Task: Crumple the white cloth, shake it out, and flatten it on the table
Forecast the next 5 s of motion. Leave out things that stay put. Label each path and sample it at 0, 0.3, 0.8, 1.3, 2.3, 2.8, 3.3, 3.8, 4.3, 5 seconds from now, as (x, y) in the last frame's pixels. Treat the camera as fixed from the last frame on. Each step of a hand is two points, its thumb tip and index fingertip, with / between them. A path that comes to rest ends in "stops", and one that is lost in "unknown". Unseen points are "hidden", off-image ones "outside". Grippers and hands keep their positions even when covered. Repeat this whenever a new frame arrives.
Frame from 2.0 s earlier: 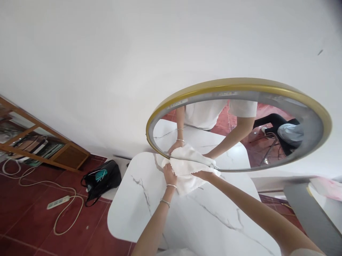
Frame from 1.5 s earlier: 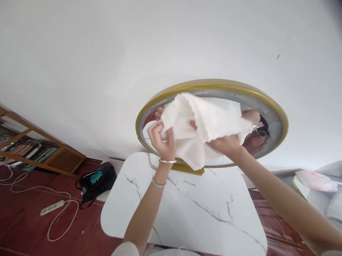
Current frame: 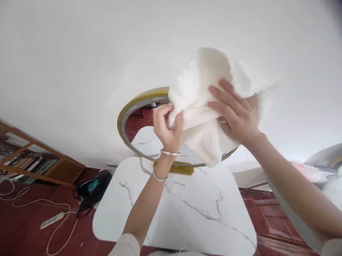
white cloth: (209, 105) (202, 157) (206, 165) (219, 168) (206, 186) (220, 207) (204, 206) (205, 192) (217, 193) (220, 216)
left hand: (180, 112)/(174, 110) (183, 158)/(181, 159) (190, 168)/(189, 168) (199, 168)/(201, 167) (189, 189)/(193, 189) (199, 189)/(201, 184) (196, 180)/(196, 171) (200, 167)/(198, 163) (219, 175)/(221, 167) (214, 229)/(218, 212)

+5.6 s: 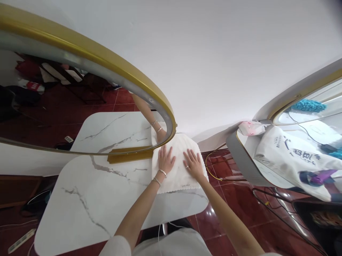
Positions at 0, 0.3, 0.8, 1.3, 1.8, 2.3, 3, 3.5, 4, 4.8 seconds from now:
white cloth: (179, 167) (181, 187) (178, 193) (153, 192) (116, 199) (95, 186) (84, 240) (118, 196) (124, 222) (173, 199)
left hand: (175, 156)/(172, 147) (181, 183)/(179, 169) (162, 167)/(163, 164) (146, 168)/(140, 158) (111, 174)/(103, 167) (88, 166)/(81, 159) (67, 233)/(49, 230) (109, 176)/(105, 168) (117, 211)/(113, 198) (165, 169)/(167, 159)
right hand: (185, 161)/(184, 152) (190, 187)/(191, 176) (190, 177)/(195, 171) (157, 169)/(164, 162) (117, 178)/(118, 166) (93, 169)/(94, 159) outside/(67, 241) (116, 183)/(112, 176) (128, 215)/(122, 209) (179, 188)/(182, 176)

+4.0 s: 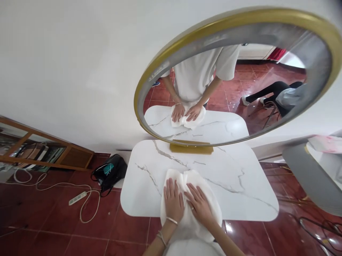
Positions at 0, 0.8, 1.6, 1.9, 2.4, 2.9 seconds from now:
white cloth: (188, 204) (238, 196) (237, 210) (215, 201) (226, 184) (295, 125)
left hand: (179, 192)/(176, 180) (227, 165)/(228, 156) (231, 182)/(235, 188) (195, 168)/(198, 170) (180, 165)/(172, 167) (288, 33)/(256, 39)
right hand: (190, 199)/(183, 192) (242, 187)/(245, 176) (253, 201)/(246, 191) (241, 191)/(255, 194) (280, 181)/(267, 181) outside

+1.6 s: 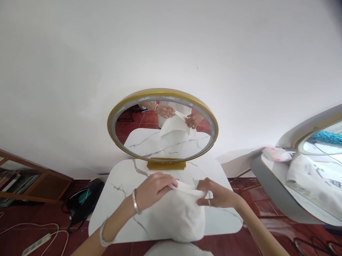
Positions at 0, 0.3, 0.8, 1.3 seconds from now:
white cloth: (181, 210) (164, 204) (172, 187) (187, 140)
left hand: (171, 184)/(175, 189) (140, 172)/(145, 175) (135, 173)/(132, 177) (155, 105)/(155, 102)
right hand: (198, 203)/(198, 197) (194, 197)/(206, 199) (209, 181)/(208, 184) (240, 123)/(244, 117)

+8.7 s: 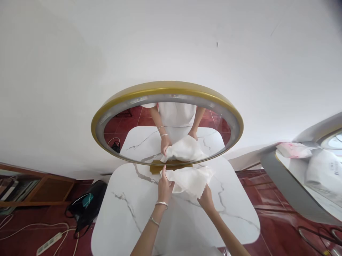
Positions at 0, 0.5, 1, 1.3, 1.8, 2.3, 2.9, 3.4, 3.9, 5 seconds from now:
white cloth: (189, 181) (191, 188) (194, 200) (198, 201) (203, 242) (194, 219) (191, 209) (207, 196) (210, 183) (219, 204)
left hand: (172, 181)/(169, 168) (175, 188)/(177, 183) (173, 207)/(179, 208) (174, 213)/(173, 217) (130, 242)/(133, 238) (162, 188)/(160, 173) (178, 186)/(181, 177) (197, 176)/(195, 164) (201, 163)/(197, 160) (216, 202)/(214, 187)
right hand: (195, 186)/(200, 178) (212, 184)/(213, 181) (218, 202)/(215, 202) (230, 207)/(228, 204) outside/(293, 249) (223, 181)/(226, 170) (197, 185)/(196, 176) (203, 175)/(200, 166) (205, 162)/(205, 156) (226, 195)/(224, 182)

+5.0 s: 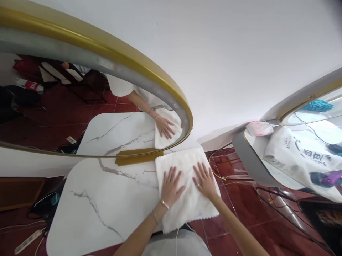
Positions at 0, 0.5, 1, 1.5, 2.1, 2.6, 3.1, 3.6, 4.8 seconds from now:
white cloth: (186, 188) (191, 173) (187, 197) (170, 195) (129, 198) (107, 194) (92, 192) (91, 236) (96, 226)
left hand: (184, 186)/(182, 172) (187, 178)/(188, 168) (177, 200)/(175, 188) (156, 167)/(154, 160) (124, 172)/(114, 165) (106, 171)/(104, 162) (87, 175)/(84, 167) (74, 229)/(68, 219) (85, 232)/(82, 218)
right hand: (194, 177)/(194, 166) (199, 166)/(198, 157) (200, 193)/(206, 184) (181, 172)/(187, 168) (137, 172)/(140, 161) (112, 170)/(114, 159) (94, 176)/(94, 166) outside/(83, 237) (100, 232)/(89, 226)

